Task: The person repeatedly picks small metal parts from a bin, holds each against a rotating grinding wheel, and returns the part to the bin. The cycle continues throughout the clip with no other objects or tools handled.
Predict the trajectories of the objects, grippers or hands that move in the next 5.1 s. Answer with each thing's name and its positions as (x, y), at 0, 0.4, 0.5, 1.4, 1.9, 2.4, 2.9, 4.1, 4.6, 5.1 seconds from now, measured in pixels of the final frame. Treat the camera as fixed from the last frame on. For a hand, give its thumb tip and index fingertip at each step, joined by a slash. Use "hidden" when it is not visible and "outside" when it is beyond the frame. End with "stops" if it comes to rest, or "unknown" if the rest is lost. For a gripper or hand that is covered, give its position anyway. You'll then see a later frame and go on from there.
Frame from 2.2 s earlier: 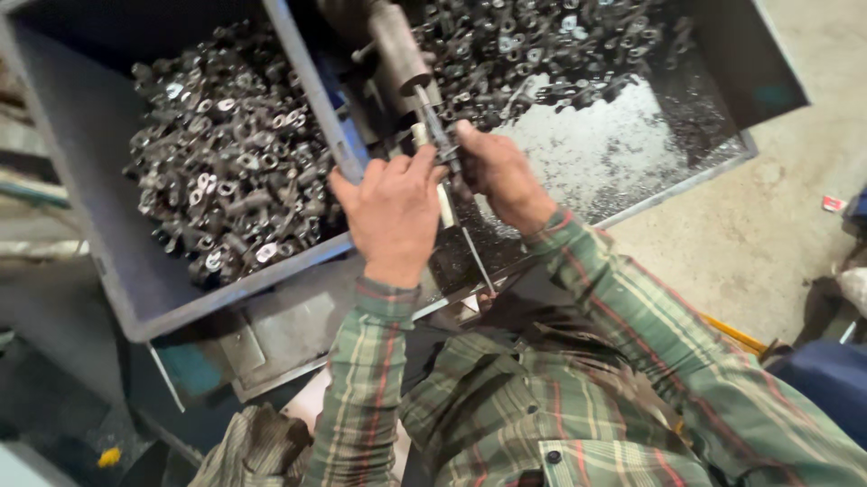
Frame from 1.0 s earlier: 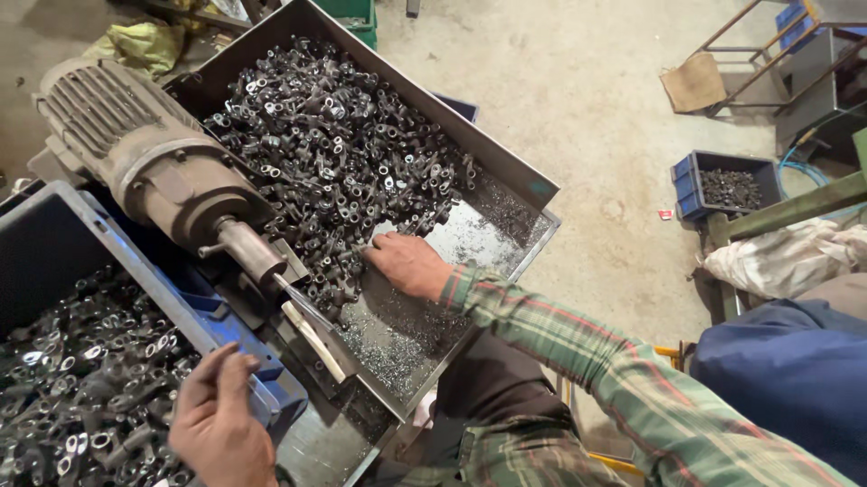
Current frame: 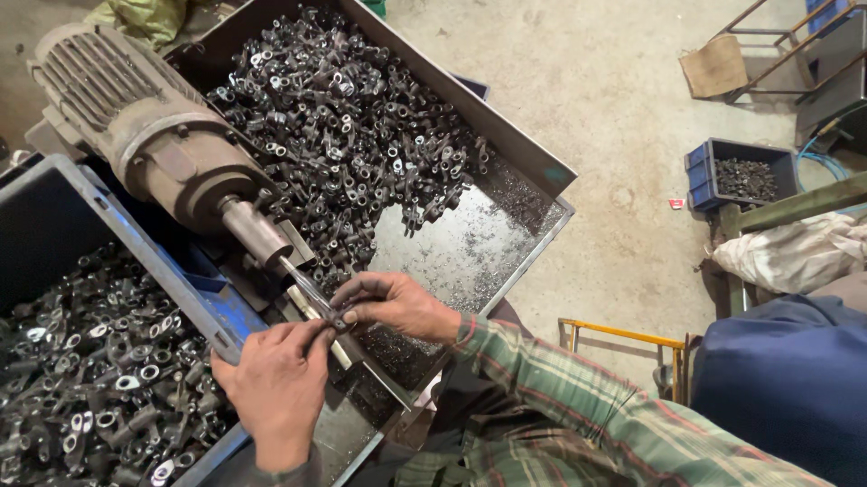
small metal rocker arm: (336, 321) (339, 310) (331, 301) (343, 328) hidden hidden hidden hidden hidden hidden
small metal rocker arm: hidden hidden hidden hidden hidden (337, 312) (320, 304) hidden hidden hidden
small metal rocker arm: hidden hidden hidden hidden hidden hidden hidden (420, 195) (343, 326) (337, 324)
left hand: (323, 333)/(319, 326) (327, 322)/(311, 316) (325, 318)/(308, 310) (334, 340)/(326, 340) (268, 337)/(264, 326) (333, 330)/(315, 328) (320, 320)/(306, 317) (192, 350)/(212, 335) (348, 344)/(304, 326) (336, 340)/(305, 318)
right hand: (351, 314)/(335, 302) (346, 296)/(338, 289) (340, 287)/(348, 294) (339, 285)/(341, 327) (410, 227)/(415, 212) (354, 307)/(336, 286) (316, 281)/(340, 301) (428, 227)/(423, 222) (358, 307)/(349, 298) (344, 310)/(339, 301)

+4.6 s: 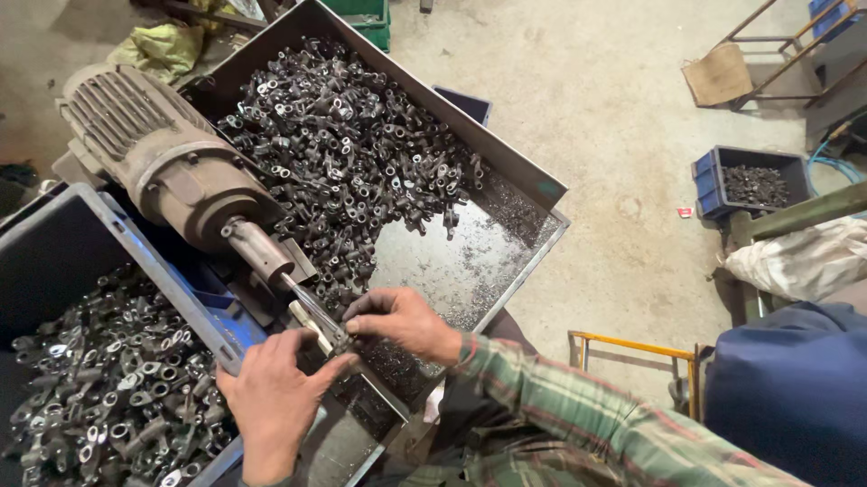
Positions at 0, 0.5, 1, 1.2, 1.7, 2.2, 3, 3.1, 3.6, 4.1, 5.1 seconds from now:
small metal rocker arm: (344, 341) (337, 338) (324, 333) (319, 319) (319, 313) (236, 339) hidden hidden hidden hidden hidden
small metal rocker arm: hidden hidden hidden hidden hidden hidden (378, 324) (359, 331) (341, 338) (347, 330) (328, 322)
left hand: (348, 358)/(306, 341) (337, 354)/(307, 334) (320, 341)/(292, 328) (311, 332)/(291, 322) (317, 332)/(297, 313) (240, 365)/(257, 358) (359, 352)/(307, 330) (364, 355)/(309, 332) (338, 348)/(307, 326) (335, 335)/(317, 335) (324, 337)/(313, 323)
right hand: (358, 321)/(350, 313) (344, 325)/(340, 316) (327, 314)/(346, 323) (323, 295)/(326, 325) (322, 288)/(320, 315) (391, 291)/(397, 301) (393, 306)/(387, 297) (378, 317)/(371, 306) (349, 326)/(340, 318) (364, 321)/(349, 305) (337, 307)/(331, 295)

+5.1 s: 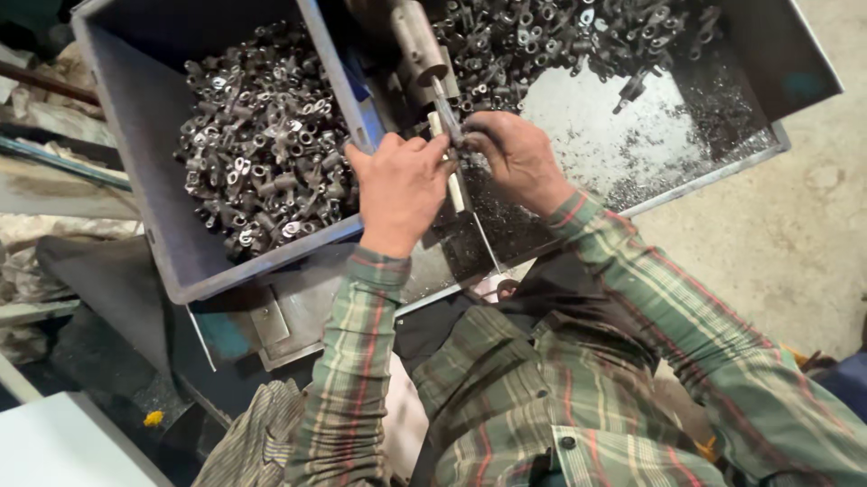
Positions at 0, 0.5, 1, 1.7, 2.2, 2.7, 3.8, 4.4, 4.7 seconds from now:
small metal rocker arm: (630, 91) (630, 91) (608, 114) (467, 171) (479, 163) (467, 159) (465, 147) (447, 155) hidden
left hand: (449, 162)/(444, 143) (355, 151)/(371, 144) (450, 170)/(428, 145) (465, 185)/(436, 155) (471, 172)/(441, 146) (451, 164)/(429, 152) (450, 171)/(446, 149) (422, 168)/(417, 159) (349, 131)/(356, 122)
right hand: (472, 137)/(470, 122) (567, 137)/(563, 119) (609, 122)/(599, 110) (490, 168)/(479, 152) (490, 173)/(482, 143) (492, 157)/(481, 139) (488, 152)/(478, 129) (503, 172)/(501, 153) (503, 78)/(537, 72)

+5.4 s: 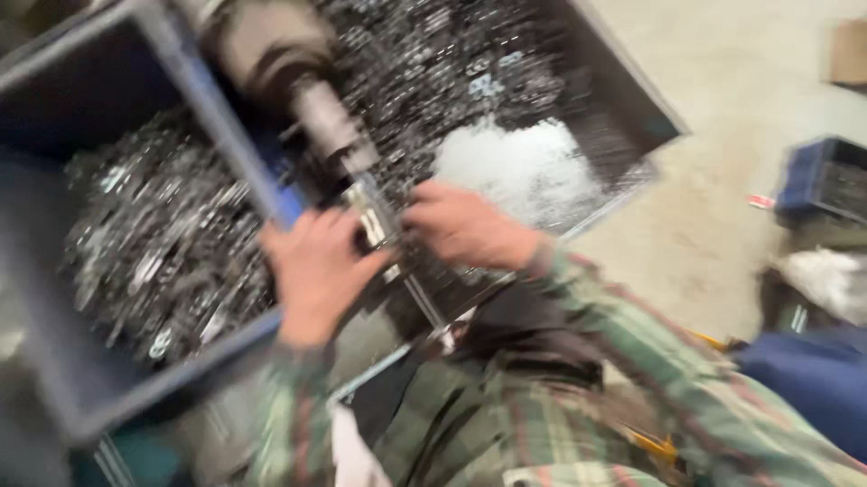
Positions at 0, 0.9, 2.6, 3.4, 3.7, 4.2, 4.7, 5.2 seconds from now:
small metal rocker arm: (402, 237) (391, 218) hidden hidden hidden hidden hidden hidden
small metal rocker arm: hidden hidden (419, 60) (409, 59) (381, 113) (346, 158) (359, 189) (406, 232)
left hand: (394, 257)/(360, 222) (390, 233)/(358, 211) (696, 406)/(722, 350) (435, 127)/(404, 82) (387, 132)/(369, 95) (336, 149)/(323, 139) (365, 196)/(355, 174) (405, 256)/(389, 230)
right hand: (418, 236)/(407, 223) (411, 210)/(409, 203) (408, 74)/(418, 65) (416, 52)/(418, 48) (404, 106)/(404, 103) unknown

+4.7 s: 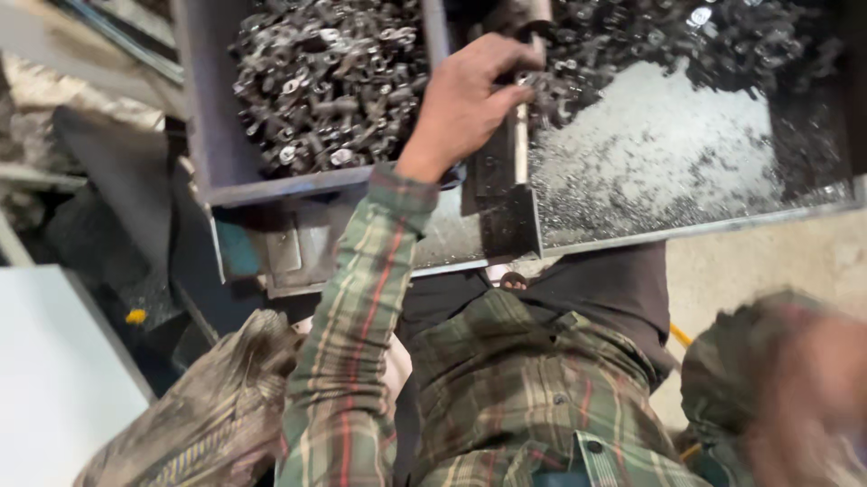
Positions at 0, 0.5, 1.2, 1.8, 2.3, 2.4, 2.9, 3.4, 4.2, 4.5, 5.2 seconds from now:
small metal rocker arm: (528, 78) (549, 147) (542, 142) (536, 106) (540, 154) (554, 146) hidden hidden hidden hidden hidden
small metal rocker arm: hidden hidden hidden hidden hidden hidden hidden (564, 171) (542, 126) (527, 132) (531, 115)
left hand: (530, 90)/(533, 60) (539, 170)/(537, 136) (530, 163)/(519, 135) (510, 127)/(518, 94) (526, 168)/(522, 151) (525, 162)/(523, 142) (500, 91)/(481, 68) (551, 170)/(521, 101) (532, 147)/(512, 113) (524, 135)/(508, 106) (525, 125)/(519, 105)
right hand: (756, 399)/(807, 344) (571, 154)/(568, 133) (571, 143)/(563, 128) (557, 108)/(558, 86) (558, 162)/(558, 146) (576, 166)/(569, 137) (651, 23)/(645, 0) (580, 162)/(580, 142) (564, 128)/(572, 91) (539, 108)/(541, 126) (554, 71)/(514, 103)

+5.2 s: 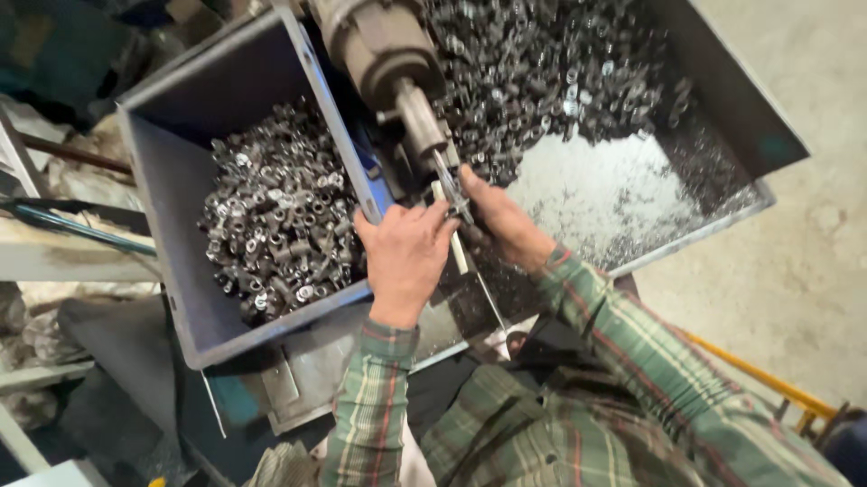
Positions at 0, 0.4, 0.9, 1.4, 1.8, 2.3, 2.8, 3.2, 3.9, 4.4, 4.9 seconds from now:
small metal rocker arm: hidden hidden (553, 101) (522, 175) (462, 229) (466, 211) (469, 223) (464, 230) (464, 231) (465, 232) (457, 236)
left hand: (454, 222)/(444, 207) (459, 231)/(449, 220) (315, 208)/(331, 197) (451, 229)/(430, 204) (449, 241)/(443, 222) (454, 230)/(443, 217) (454, 236)/(440, 218) (443, 242)/(438, 218) (447, 241)/(442, 221) (449, 243)/(445, 219) (447, 248)/(440, 226)
right hand: (467, 170)/(445, 201) (467, 185)/(450, 212) (547, 117)/(548, 88) (517, 178)/(508, 162) (481, 230)/(471, 217) (786, 13)/outside unknown

